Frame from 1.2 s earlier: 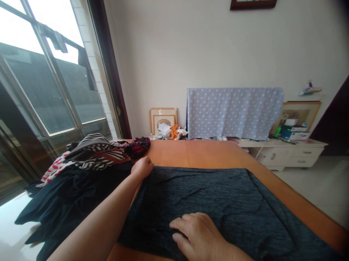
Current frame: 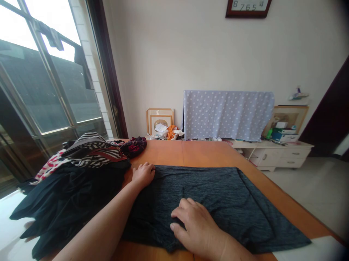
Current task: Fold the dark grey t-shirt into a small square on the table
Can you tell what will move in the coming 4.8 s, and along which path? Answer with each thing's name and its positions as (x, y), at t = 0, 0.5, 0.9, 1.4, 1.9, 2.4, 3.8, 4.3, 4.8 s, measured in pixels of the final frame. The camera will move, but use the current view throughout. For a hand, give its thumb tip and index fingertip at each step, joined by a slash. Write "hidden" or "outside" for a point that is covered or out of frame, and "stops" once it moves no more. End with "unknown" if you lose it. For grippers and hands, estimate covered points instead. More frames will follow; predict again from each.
dark grey t-shirt: (203, 200) (203, 200) (201, 201) (196, 203) (188, 202) (184, 202) (189, 198) (189, 195) (188, 200)
left hand: (155, 171)/(155, 171) (155, 173)/(155, 171) (156, 174)/(155, 171) (169, 189)/(168, 189) (177, 206)/(170, 192) (177, 206)/(170, 191) (164, 181)/(161, 181) (162, 183)/(158, 181) (163, 186)/(158, 183)
right hand: (173, 227)/(174, 223) (184, 222)/(184, 226) (197, 209)/(199, 216) (204, 206)/(208, 215) (194, 194)/(199, 200) (228, 206)/(232, 212) (241, 167)/(243, 173) (231, 161)/(232, 162) (239, 176)/(241, 175)

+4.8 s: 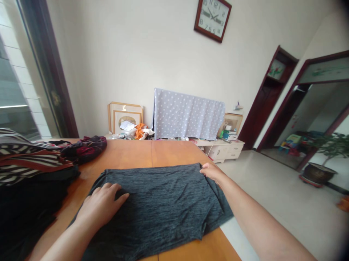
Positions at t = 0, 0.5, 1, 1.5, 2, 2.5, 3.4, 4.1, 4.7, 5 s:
dark grey t-shirt: (155, 203) (154, 204) (153, 204) (154, 205) (155, 206) (156, 206) (159, 209) stops
left hand: (127, 194)/(120, 192) (128, 195)/(120, 192) (129, 198)/(122, 195) (129, 199)/(123, 195) (128, 200)/(122, 195) (127, 202)/(122, 195) (125, 199)/(121, 195) (113, 194)/(118, 193) (110, 195)/(117, 193) (110, 195)/(117, 193)
right hand: (201, 171)/(202, 170) (214, 188)/(222, 196) (223, 203)/(225, 206) (215, 228)/(210, 224) (208, 231)/(201, 231) (186, 241)/(182, 244) outside outside outside outside/(81, 260)

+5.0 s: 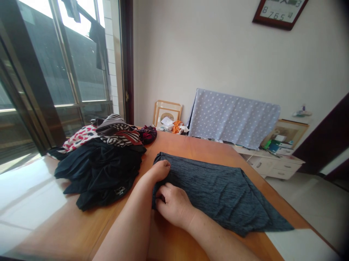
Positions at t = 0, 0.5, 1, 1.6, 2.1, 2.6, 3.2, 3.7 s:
dark grey t-shirt: (206, 191) (206, 191) (205, 191) (204, 189) (202, 186) (199, 187) stops
left hand: (168, 169)/(171, 169) (167, 169)/(171, 170) (168, 169)/(170, 170) (164, 164)/(164, 166) (171, 167)/(170, 166) (175, 176)/(174, 170) (176, 175)/(174, 170) (177, 172)/(174, 168)
right hand: (160, 201)/(159, 199) (165, 189)/(163, 193) (158, 198)/(155, 200) (162, 201)/(158, 201) (173, 199)/(172, 193) (217, 180)/(217, 174) (247, 180)/(243, 176) (271, 196)/(267, 198)

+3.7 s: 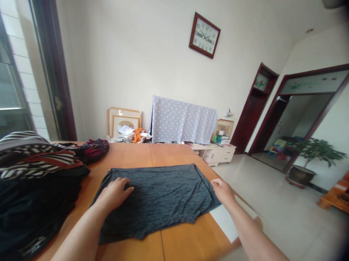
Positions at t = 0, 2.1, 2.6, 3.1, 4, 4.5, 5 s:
dark grey t-shirt: (156, 196) (155, 196) (157, 192) (149, 196) (130, 206) (120, 209) (123, 209)
left hand: (132, 188)/(130, 184) (221, 206)/(209, 196) (206, 198)/(207, 198) unknown

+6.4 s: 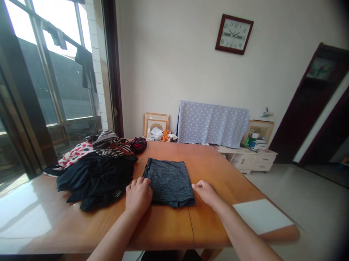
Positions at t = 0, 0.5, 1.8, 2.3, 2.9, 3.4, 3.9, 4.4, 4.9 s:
dark grey t-shirt: (169, 182) (166, 179) (194, 190) (195, 192) (192, 189) (190, 187) (190, 189) (192, 191) (194, 195)
left hand: (151, 188)/(152, 185) (195, 208)/(189, 198) (239, 216)/(230, 208) (176, 167)/(175, 169) (177, 173)/(177, 172) (177, 162)/(177, 161) (178, 164)/(177, 163) (179, 164)/(177, 163) (177, 167)/(177, 165)
right hand: (194, 185)/(198, 190) (190, 171)/(193, 175) (211, 168)/(213, 171) (201, 162)/(202, 165) (188, 174)/(187, 175) (188, 173)/(187, 175) (201, 166)/(201, 163) (208, 168)/(210, 165) (210, 171)/(211, 171)

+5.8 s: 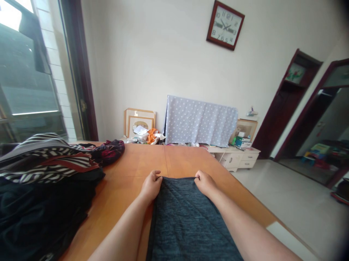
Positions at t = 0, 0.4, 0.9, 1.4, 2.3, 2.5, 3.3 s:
left hand: (163, 179)/(162, 173) (163, 179)/(161, 173) (161, 177)/(158, 172) (161, 180)/(159, 172) (163, 180)/(163, 177) (160, 177)/(159, 173) (160, 181)/(166, 180)
right hand: (198, 180)/(197, 180) (189, 178)/(187, 177) (187, 179)/(186, 180) (179, 180)/(177, 179) (175, 177)/(172, 173) (186, 176)/(184, 176) (193, 184)/(191, 178)

